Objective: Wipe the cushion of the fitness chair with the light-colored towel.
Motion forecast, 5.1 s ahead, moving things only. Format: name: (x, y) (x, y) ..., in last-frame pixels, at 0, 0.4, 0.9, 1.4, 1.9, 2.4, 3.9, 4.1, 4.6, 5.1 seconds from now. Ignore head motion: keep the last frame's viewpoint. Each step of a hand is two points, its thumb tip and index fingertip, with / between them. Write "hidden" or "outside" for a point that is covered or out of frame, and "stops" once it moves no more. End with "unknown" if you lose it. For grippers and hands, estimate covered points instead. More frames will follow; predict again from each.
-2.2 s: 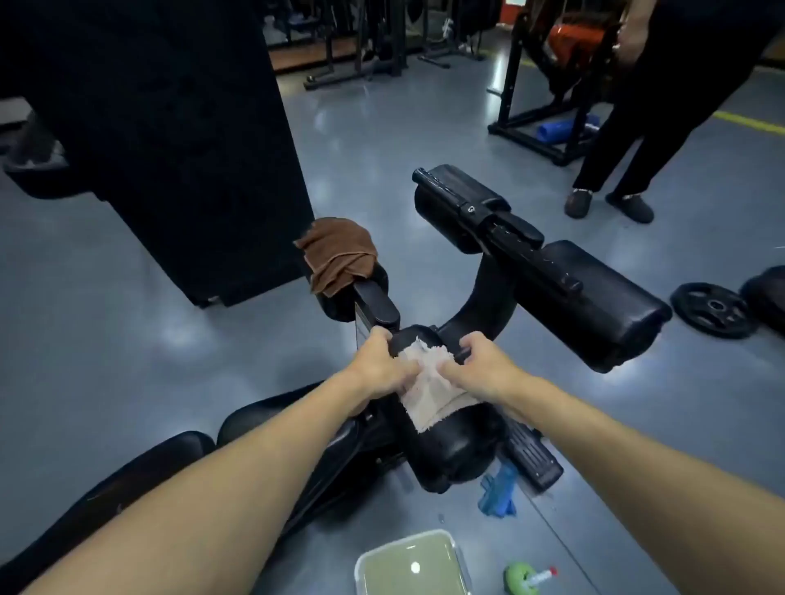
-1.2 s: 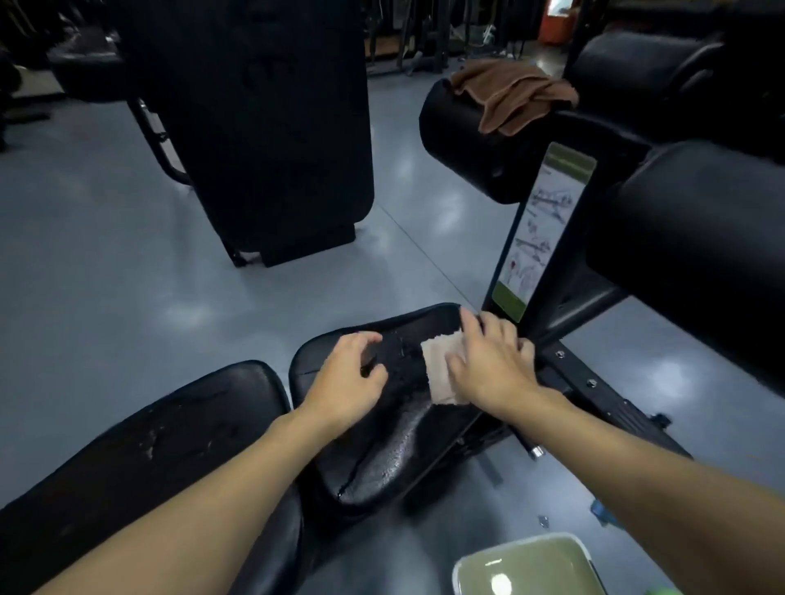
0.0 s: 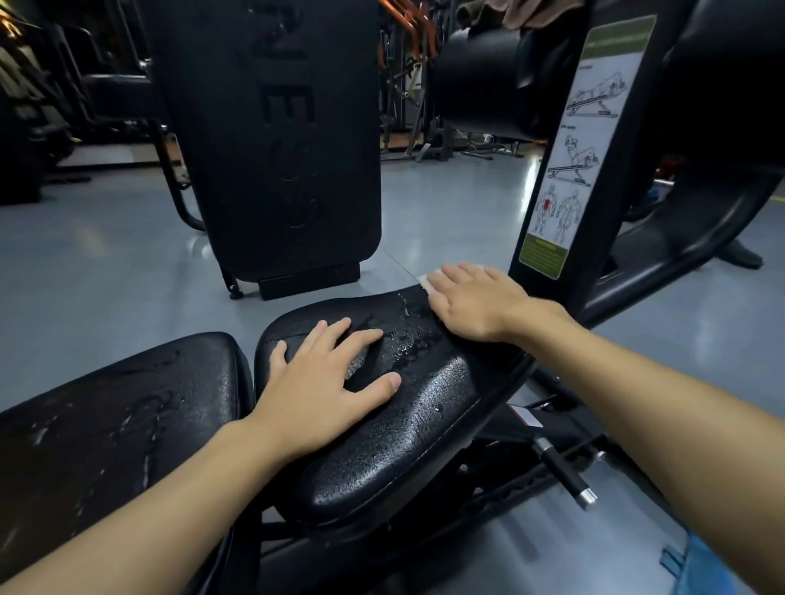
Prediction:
light-colored towel: (434, 285) (478, 350) (472, 354) (466, 359) (396, 297) (414, 334) (426, 386) (402, 367) (342, 297) (377, 374)
left hand: (397, 374)/(383, 327) (386, 378)/(374, 339) (376, 387)/(371, 336) (377, 387)/(371, 339) (360, 401)/(364, 347) (357, 401)/(363, 349) (322, 422)/(332, 363) (314, 430)/(322, 367) stops
right hand: (431, 289)/(430, 276) (472, 355)/(455, 306) (405, 283)/(407, 286) (462, 388)/(440, 331) (391, 293)/(390, 293) (409, 334)/(396, 309) (403, 428)/(387, 363) (392, 390)/(370, 347) (339, 298)/(348, 294) (363, 402)/(351, 363)

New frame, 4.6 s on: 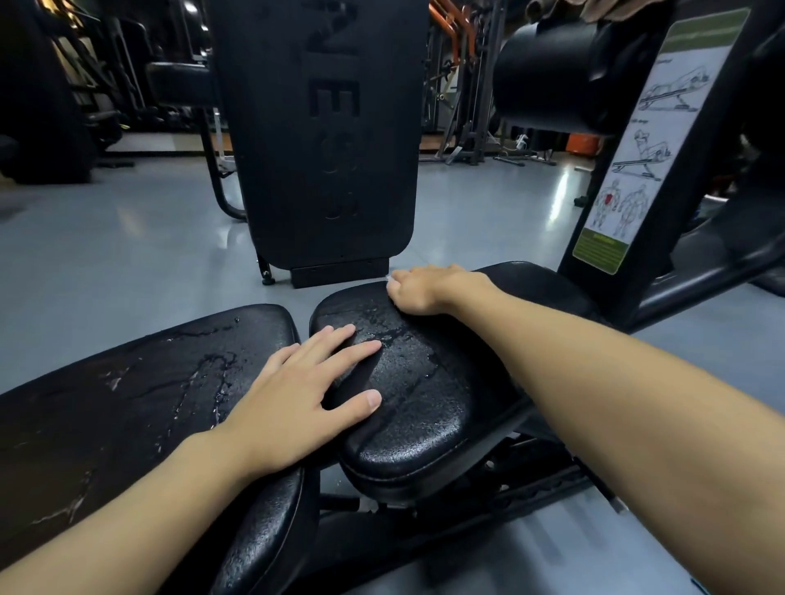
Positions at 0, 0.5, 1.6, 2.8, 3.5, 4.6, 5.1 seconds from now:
light-colored towel: (392, 280) (438, 346) (376, 299) (351, 295) (354, 360) (388, 440) (404, 408)
left hand: (375, 395)/(383, 339) (375, 394)/(381, 342) (345, 400)/(348, 341) (334, 406)/(324, 351) (315, 392)/(310, 333) (319, 374)/(332, 344) (324, 382)/(342, 341)
right hand: (392, 280)/(396, 279) (426, 373)/(411, 337) (370, 312)/(366, 299) (339, 307)/(342, 302) (337, 379)/(330, 351) (428, 514)/(367, 437) (435, 347)/(436, 289)

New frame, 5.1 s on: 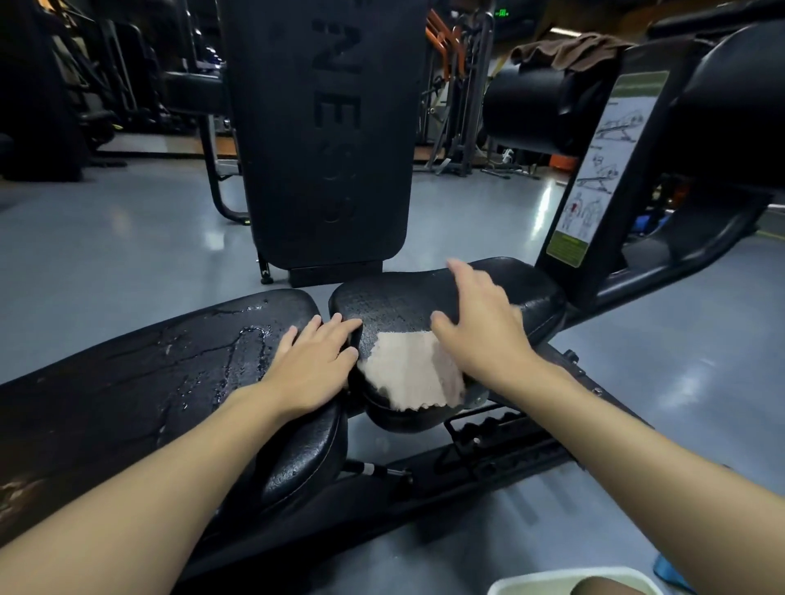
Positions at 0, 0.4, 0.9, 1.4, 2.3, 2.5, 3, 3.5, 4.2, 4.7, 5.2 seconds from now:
light-colored towel: (412, 368) (385, 369) (511, 292) (395, 337) (477, 280) (390, 305) (438, 283) (393, 283) (368, 358) (451, 360) (499, 322)
left hand: (349, 345)/(361, 315) (348, 346)/(360, 315) (351, 344)/(361, 314) (345, 343)/(345, 311) (365, 344)/(347, 313) (365, 345)/(345, 310) (377, 356)/(347, 315) (378, 355)/(347, 313) (341, 328)/(341, 309) (381, 343)/(397, 319) (381, 342)/(398, 319)
right hand: (440, 314)/(440, 271) (397, 369)/(393, 344) (524, 289)/(518, 269) (399, 332)/(396, 299) (477, 277)/(481, 261) (389, 307)/(390, 288) (441, 281)/(437, 265) (394, 277)/(404, 273) (365, 380)/(351, 345) (446, 358)/(435, 340) (498, 329)/(518, 299)

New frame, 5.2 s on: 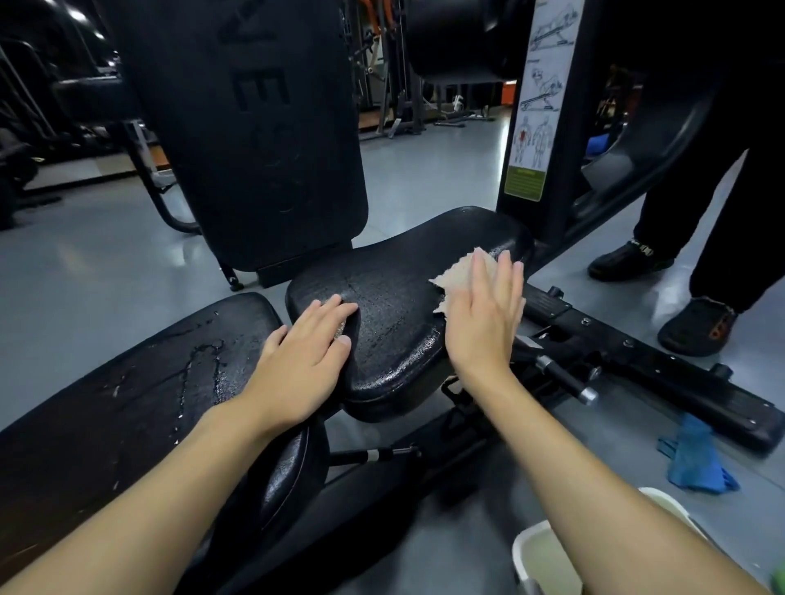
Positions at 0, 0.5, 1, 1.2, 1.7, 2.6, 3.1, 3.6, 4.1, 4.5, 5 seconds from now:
light-colored towel: (466, 280) (476, 268) (491, 247) (498, 256) (460, 300) (498, 224) (463, 211) (454, 213) (412, 225) (383, 238) (433, 211)
left hand: (341, 331)/(357, 302) (398, 327)/(388, 288) (418, 321)/(402, 279) (421, 323)/(396, 286) (419, 322)/(392, 281) (415, 291)/(378, 247) (414, 294)/(381, 241) (387, 269)/(351, 250) (358, 288)/(323, 250) (354, 289)/(318, 252) (324, 301)/(285, 275)
right hand: (465, 288)/(480, 250) (474, 279)/(500, 241) (492, 254)/(512, 217) (487, 270)/(516, 236) (440, 314)/(478, 286) (491, 225)/(503, 218) (432, 221)/(459, 210) (429, 216)/(448, 217) (404, 214)/(413, 235) (376, 228)/(392, 248) (372, 231)/(382, 248)

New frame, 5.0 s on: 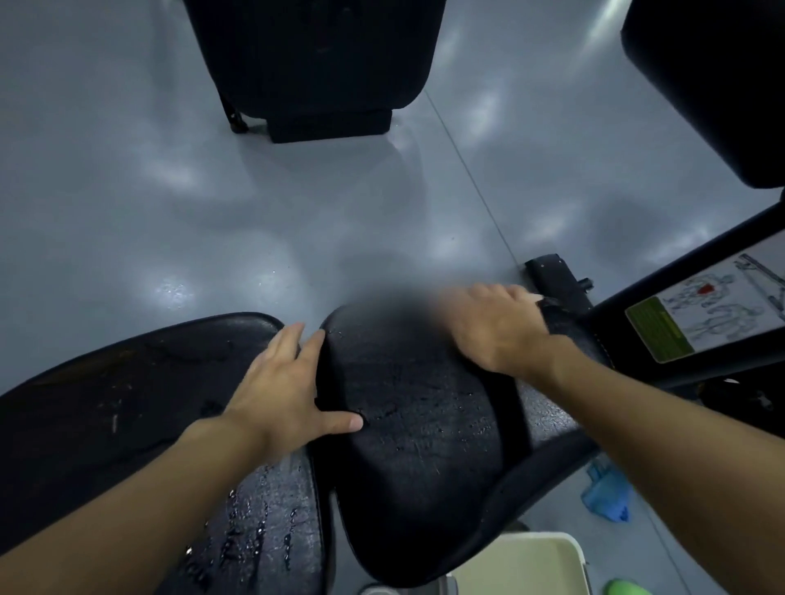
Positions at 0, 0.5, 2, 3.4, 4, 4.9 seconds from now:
light-colored towel: (530, 298) (420, 302) (338, 406) (421, 591) (252, 478) outside
left hand: (365, 415)/(321, 318) (344, 425)/(284, 328) (294, 495)/(263, 396) (263, 542)/(266, 477) outside/(196, 471) outside/(190, 466)
right hand: (444, 296)/(445, 296) (415, 295)/(421, 298) (318, 464)/(325, 439) outside/(421, 593) (222, 515)/(237, 451) outside/(238, 564)

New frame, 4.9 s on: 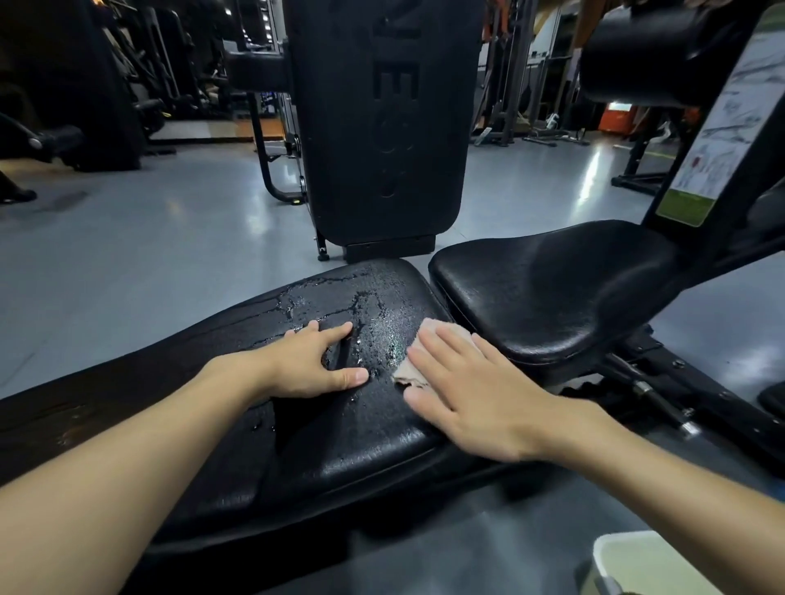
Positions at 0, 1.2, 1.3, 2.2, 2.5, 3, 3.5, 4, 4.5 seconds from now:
light-colored towel: (429, 351) (390, 301) (397, 330) (430, 360) (413, 344) (369, 272) (378, 319) (388, 395) (330, 292)
left hand: (376, 378)/(353, 321) (356, 373)/(340, 323) (344, 356)/(341, 321) (430, 350)/(416, 311) (423, 348)/(407, 313) (367, 275)/(356, 267) (384, 321)/(371, 295) (411, 405)/(397, 355) (340, 297)/(333, 276)
right hand: (407, 387)/(404, 352) (354, 321)/(364, 306) (366, 358)/(369, 323) (449, 314)/(420, 305) (439, 306)/(422, 300) (417, 311)/(410, 288) (417, 310)/(408, 290) (400, 317)/(382, 298) (383, 321)/(377, 304)

